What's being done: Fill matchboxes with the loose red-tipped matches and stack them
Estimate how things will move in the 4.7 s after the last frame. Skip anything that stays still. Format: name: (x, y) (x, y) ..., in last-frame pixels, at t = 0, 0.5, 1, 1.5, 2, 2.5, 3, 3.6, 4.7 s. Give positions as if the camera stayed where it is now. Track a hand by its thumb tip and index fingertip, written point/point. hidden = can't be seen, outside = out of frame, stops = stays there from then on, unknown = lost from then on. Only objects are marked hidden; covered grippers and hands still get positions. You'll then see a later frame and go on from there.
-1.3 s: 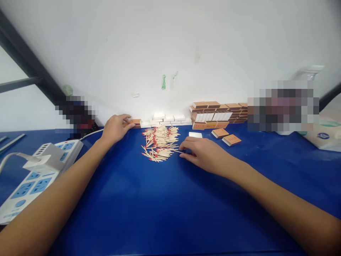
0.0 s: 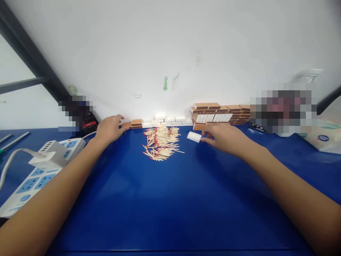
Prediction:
white matchbox tray: (194, 137) (192, 139) (170, 169) (172, 168) (172, 168) (171, 166) (171, 166) (170, 164) (171, 167)
left hand: (129, 126)/(124, 118) (156, 151)/(155, 150) (169, 177)/(166, 168) (169, 176)/(165, 169) (168, 175)/(167, 168) (169, 173)/(167, 164) (168, 173)/(167, 163) (167, 171)/(166, 161) (169, 173)/(167, 164)
right hand: (204, 138)/(205, 137) (197, 140)/(197, 142) (176, 160)/(178, 162) (177, 149)/(181, 151) (175, 148)/(178, 149) (177, 148)/(178, 149) (174, 149)/(178, 151) (181, 149)/(185, 152) (180, 150)/(182, 151)

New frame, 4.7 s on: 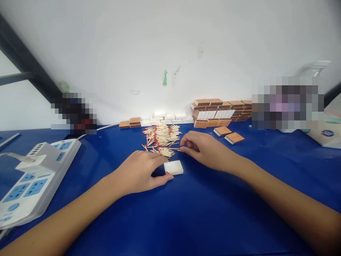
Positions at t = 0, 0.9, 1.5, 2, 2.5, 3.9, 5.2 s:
white matchbox tray: (173, 168) (173, 169) (169, 162) (177, 176) (176, 179) (169, 165) (170, 166)
left hand: (171, 175)/(169, 165) (170, 176)/(168, 167) (168, 169)/(165, 161) (174, 184)/(169, 176) (172, 186)/(168, 180) (168, 171)/(163, 166) (168, 172)/(163, 166)
right hand: (181, 150)/(184, 150) (176, 152)/(178, 153) (174, 161)/(177, 165) (174, 150)/(175, 153) (164, 152)/(169, 154) (172, 167)/(173, 164) (175, 164)/(176, 168)

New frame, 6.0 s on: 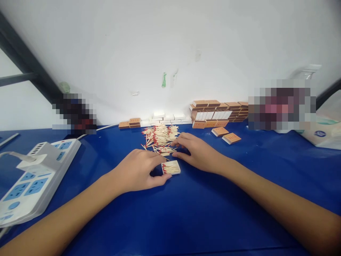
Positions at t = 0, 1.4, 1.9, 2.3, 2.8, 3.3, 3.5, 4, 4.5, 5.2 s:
white matchbox tray: (171, 168) (168, 158) (168, 160) (169, 161) (170, 164) (171, 164) (170, 163) (169, 161) (167, 155) (168, 156)
left hand: (168, 174)/(164, 168) (167, 162)/(159, 161) (168, 165)/(163, 162) (169, 166)/(163, 163) (170, 169)/(164, 165) (169, 169)/(165, 166) (170, 168)/(164, 164) (169, 168)/(165, 162) (166, 161)/(164, 153) (167, 161)/(168, 153)
right hand: (174, 153)/(173, 151) (175, 157)/(176, 159) (173, 161)/(174, 161) (173, 158)/(173, 160) (170, 167)/(170, 167) (170, 167)/(169, 168) (172, 164)/(172, 165) (173, 163)/(176, 165) (176, 154)/(177, 157) (176, 151)/(173, 152)

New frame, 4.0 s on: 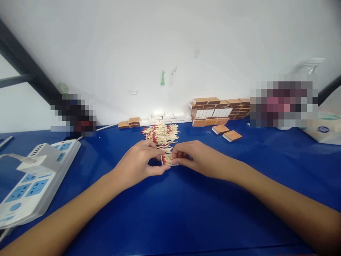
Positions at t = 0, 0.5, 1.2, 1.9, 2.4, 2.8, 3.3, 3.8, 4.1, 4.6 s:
white matchbox tray: (169, 160) (167, 154) (169, 155) (168, 156) (173, 161) (172, 155) (171, 154) (171, 158) (171, 161) (175, 177)
left hand: (169, 167)/(166, 161) (166, 161)/(165, 152) (168, 160)/(168, 152) (169, 161)/(169, 153) (172, 167)/(172, 161) (171, 162)/(168, 154) (170, 160)/(168, 150) (169, 163)/(169, 153) (171, 167)/(171, 161) (172, 186)/(161, 181)
right hand: (173, 162)/(176, 164) (176, 153)/(177, 156) (177, 150)/(174, 151) (172, 156)/(171, 158) (171, 159)/(173, 161) (174, 145)/(172, 143) (172, 148)/(171, 150) (174, 155)/(172, 156) (174, 159)/(173, 161) (167, 157)/(170, 154)

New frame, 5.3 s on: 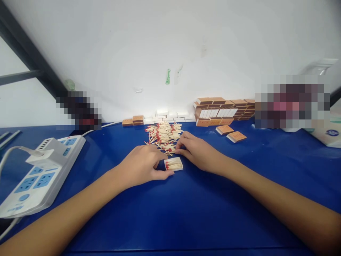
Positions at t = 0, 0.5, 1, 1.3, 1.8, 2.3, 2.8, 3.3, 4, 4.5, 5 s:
white matchbox tray: (174, 164) (173, 162) (173, 164) (172, 164) (173, 164) (172, 162) (173, 163) (174, 166) (174, 166) (174, 172) (171, 166)
right hand: (176, 150)/(179, 152) (178, 153)/(180, 156) (177, 159)/(176, 161) (174, 163)/(173, 165) (183, 152)/(186, 153) (184, 146)/(188, 150) (179, 154)/(181, 156) (172, 155)/(178, 158) (179, 155)/(182, 157) (168, 156)/(173, 156) (182, 148)/(185, 151)

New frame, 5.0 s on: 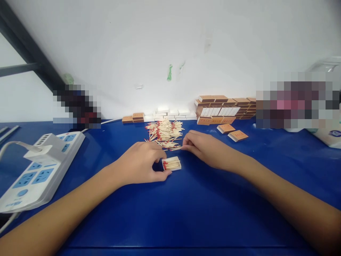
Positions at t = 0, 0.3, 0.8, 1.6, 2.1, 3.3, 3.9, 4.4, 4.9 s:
white matchbox tray: (172, 164) (172, 162) (171, 162) (172, 163) (172, 163) (172, 163) (174, 165) (173, 160) (169, 147)
brown matchbox sleeve: (226, 129) (226, 129) (226, 129) (226, 129) (226, 129) (226, 129) (226, 129) (227, 129) (211, 126)
left hand: (169, 171)/(162, 166) (169, 168)/(162, 164) (169, 169)/(163, 163) (169, 168)/(164, 163) (169, 168)/(163, 163) (169, 168)/(161, 165) (171, 173)/(167, 164) (170, 167)/(166, 162) (165, 153)/(163, 145)
right hand: (183, 146)/(185, 149) (178, 156)/(182, 158) (178, 157)/(181, 159) (177, 150)/(181, 155) (182, 144)/(184, 147) (173, 158)/(177, 161) (183, 145)/(184, 146) (226, 123)/(231, 124) (209, 132)/(208, 122)

